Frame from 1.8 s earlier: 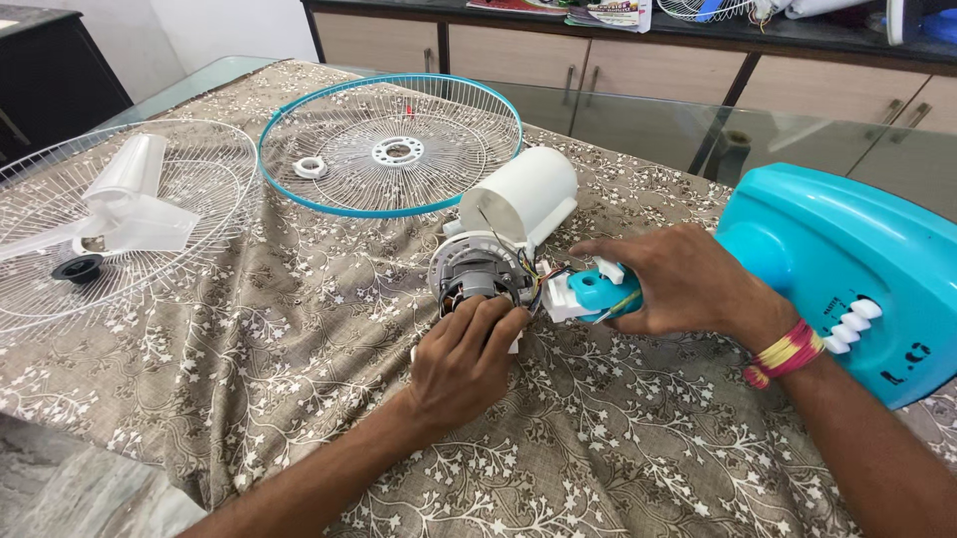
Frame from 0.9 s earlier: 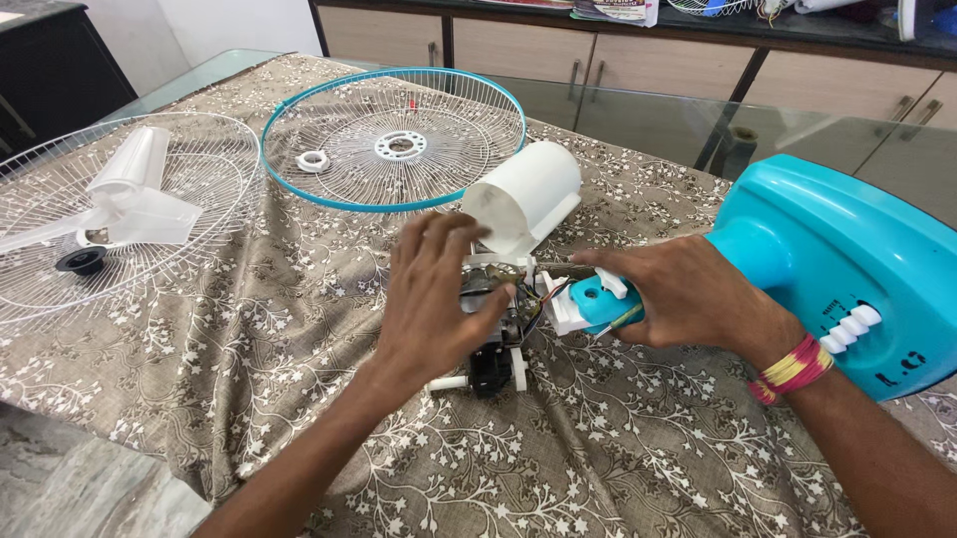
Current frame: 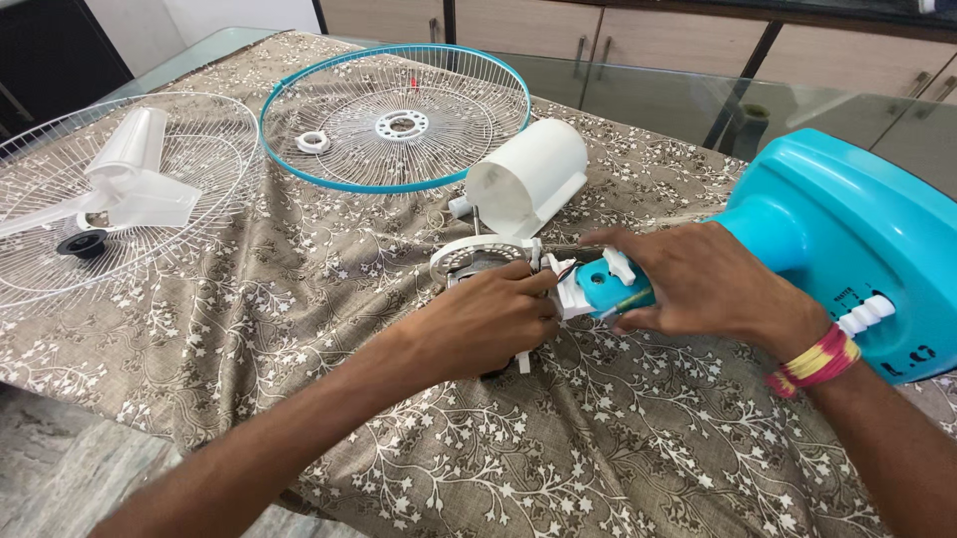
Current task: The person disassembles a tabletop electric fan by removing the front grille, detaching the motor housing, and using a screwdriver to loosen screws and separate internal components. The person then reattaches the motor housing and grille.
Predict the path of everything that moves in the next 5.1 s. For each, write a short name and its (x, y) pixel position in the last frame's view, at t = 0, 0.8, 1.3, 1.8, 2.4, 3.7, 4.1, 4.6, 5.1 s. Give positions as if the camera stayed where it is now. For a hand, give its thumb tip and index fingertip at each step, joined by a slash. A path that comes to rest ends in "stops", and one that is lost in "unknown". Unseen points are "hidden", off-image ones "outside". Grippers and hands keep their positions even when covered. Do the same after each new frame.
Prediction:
green screwdriver: (631, 300) (628, 347) hidden hidden hidden hidden hidden hidden hidden
left hand: (523, 334)/(536, 329) (510, 338)/(538, 344) (508, 337)/(536, 344) (511, 330)/(538, 342) (508, 334)/(539, 337) (521, 333)/(536, 324) (533, 397)/(550, 315) (523, 397)/(548, 317) (505, 384)/(522, 320)
right hand: (606, 337)/(579, 232) (638, 358)/(594, 354) (581, 390)/(584, 370) (575, 371)/(574, 358) (567, 354)/(562, 344) (547, 357)/(550, 347) stops

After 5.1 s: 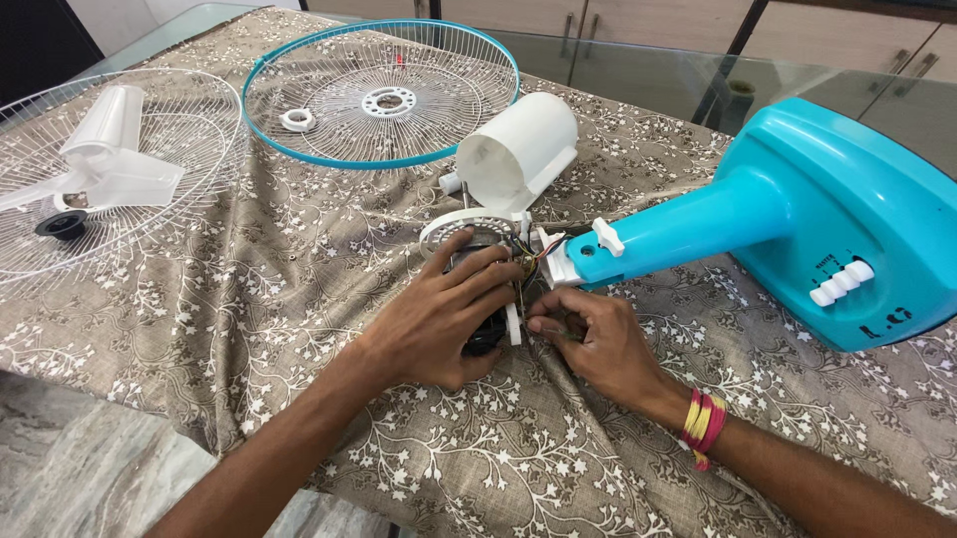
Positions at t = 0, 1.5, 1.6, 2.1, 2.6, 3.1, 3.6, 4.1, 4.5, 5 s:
fan motor with white mounting plate: (476, 263) (463, 259) (462, 260) (462, 254) stops
left hand: (493, 356)/(509, 292) (488, 329)/(505, 307) (490, 325)/(506, 303) (489, 320)/(498, 292) (494, 312)/(498, 274) (496, 306)/(487, 272) (502, 312)/(488, 271) stops
right hand: (529, 326)/(534, 320) (517, 325)/(522, 313) (515, 325)/(520, 310) (516, 314)/(517, 302) (516, 317)/(517, 302) (514, 307)/(512, 298) (515, 307)/(510, 295) (513, 307)/(511, 299) (512, 307)/(512, 300) (508, 305)/(518, 307)

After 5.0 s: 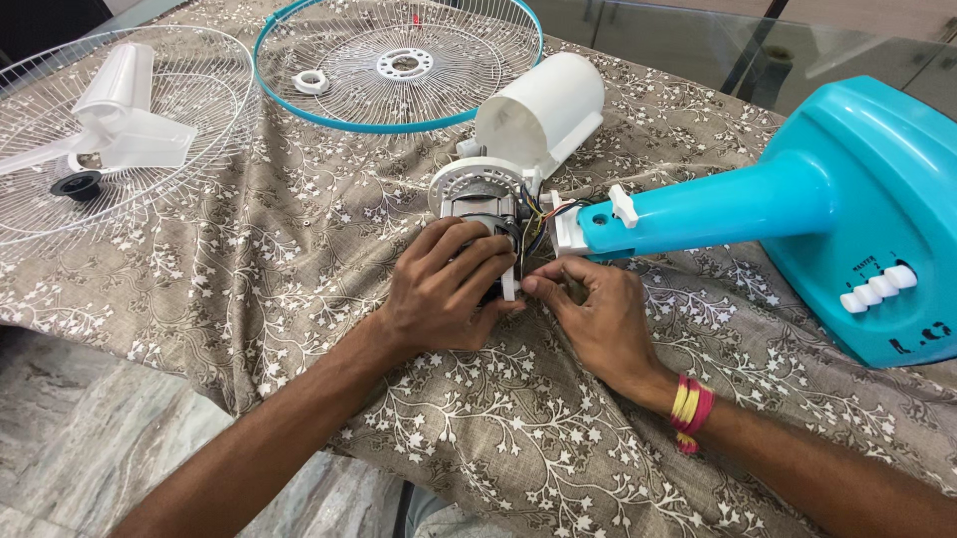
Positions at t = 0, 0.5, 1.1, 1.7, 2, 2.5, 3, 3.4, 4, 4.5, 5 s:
green screwdriver: hidden hidden hidden hidden hidden hidden (565, 309) (571, 320) (575, 305) (598, 310) (594, 293)
left hand: (523, 295)/(508, 253) (524, 297)/(507, 252) (521, 297)/(507, 255) (527, 306)/(508, 266) (526, 311)/(512, 269) (522, 314)/(510, 271) (519, 322)/(520, 268) (520, 324)/(524, 273) (512, 324)/(528, 275) (510, 315)/(530, 286) (507, 310)/(528, 288)
right hand: (527, 283)/(537, 286) (532, 286)/(547, 295) (526, 288)/(543, 288) (537, 280)/(555, 314) (527, 292)/(542, 309) (528, 299)/(541, 301) (539, 297)/(552, 314) (542, 312)/(543, 304) (570, 336)/(553, 301) (606, 321)/(604, 299) (610, 305)/(605, 279)

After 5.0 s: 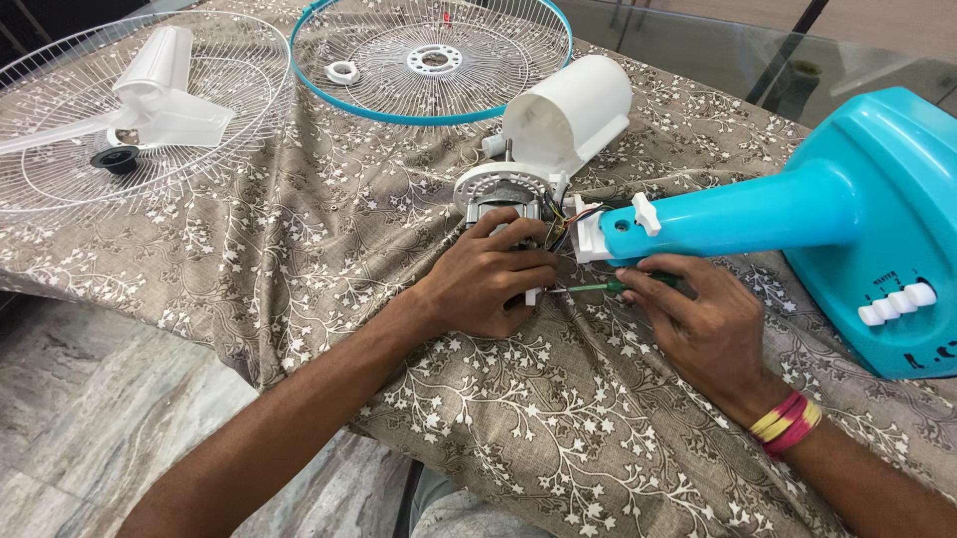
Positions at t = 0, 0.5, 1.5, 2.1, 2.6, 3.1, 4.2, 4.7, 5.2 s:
green screwdriver: (613, 287) (615, 287) (612, 288) (608, 294) (608, 291) (604, 299) (736, 222) (718, 200) (711, 209)
left hand: (526, 300)/(548, 279) (523, 300)/(548, 278) (523, 300)/(550, 272) (520, 300)/(553, 276) (520, 300)/(555, 274) (521, 299)/(552, 273) (524, 275)/(477, 185) (527, 287)/(473, 185) (530, 285)/(472, 186)
right hand: (628, 299)/(625, 274) (628, 299)/(623, 274) (625, 300)/(619, 276) (614, 303)/(617, 291) (615, 294)/(610, 288) (608, 283)/(606, 326) (748, 212)/(737, 179) (742, 239)/(714, 176) (730, 242)/(714, 184)

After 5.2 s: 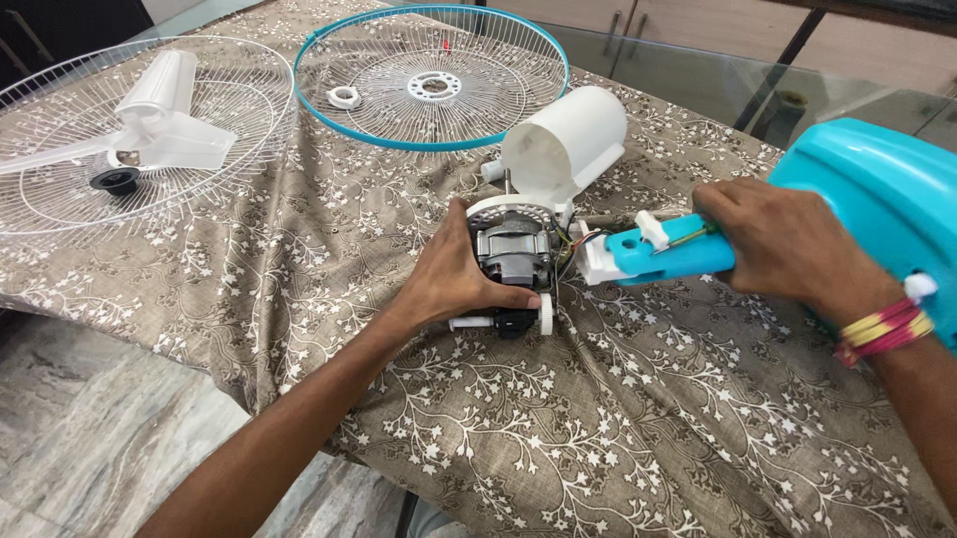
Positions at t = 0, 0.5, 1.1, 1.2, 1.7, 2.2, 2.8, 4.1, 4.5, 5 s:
green screwdriver: (706, 232) (702, 259) (629, 315) (631, 313) (627, 306) (628, 307) (623, 309) (655, 342) stops
left hand: (531, 305)/(473, 208) (531, 302)/(481, 204) (543, 354)/(562, 282) (541, 340)/(563, 292) (537, 329)/(566, 288) (535, 333)/(569, 290) (537, 331)/(564, 295) (499, 229)/(492, 208) (505, 235)/(499, 217) (506, 238)/(500, 223)
right hand: (725, 264)/(708, 208) (691, 280)/(714, 233) (634, 329)/(619, 295) (636, 327)/(624, 303) (629, 315)/(617, 300) (628, 320)/(617, 299) (625, 313)/(619, 298) (638, 300)/(637, 283) (558, 257)/(579, 192) (565, 257)/(568, 231)

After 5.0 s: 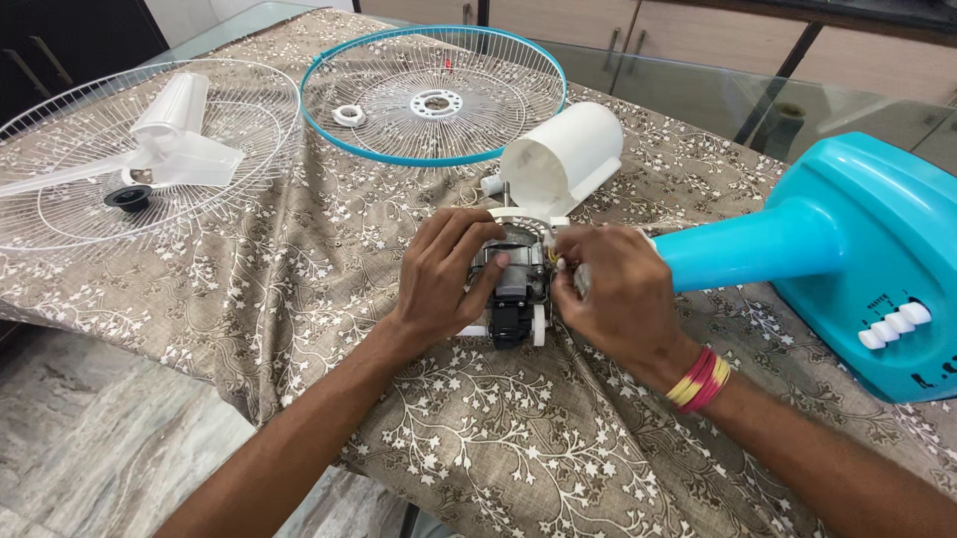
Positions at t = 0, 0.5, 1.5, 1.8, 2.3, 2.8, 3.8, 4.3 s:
turquoise fan base and neck: (825, 245) (825, 245) (825, 245) (825, 245) (824, 246) (825, 246) (859, 194) (889, 191)
fan motor with white mounting plate: (510, 272) (505, 277) (508, 274) (508, 273) (509, 274) (509, 274) (544, 277) (554, 222)
left hand: (503, 253)/(496, 238) (507, 256)/(497, 232) (513, 265)/(501, 235) (513, 265)/(502, 235) (512, 266)/(501, 233) (515, 264)/(498, 223) (540, 310)/(551, 230) (520, 249)/(543, 194)
right hand: (562, 270)/(563, 245) (571, 281)/(581, 260) (586, 310)/(568, 259) (591, 315)/(570, 232) (637, 320)/(633, 250) (670, 291)/(642, 246) (699, 231)/(695, 219) (689, 231)/(715, 178)

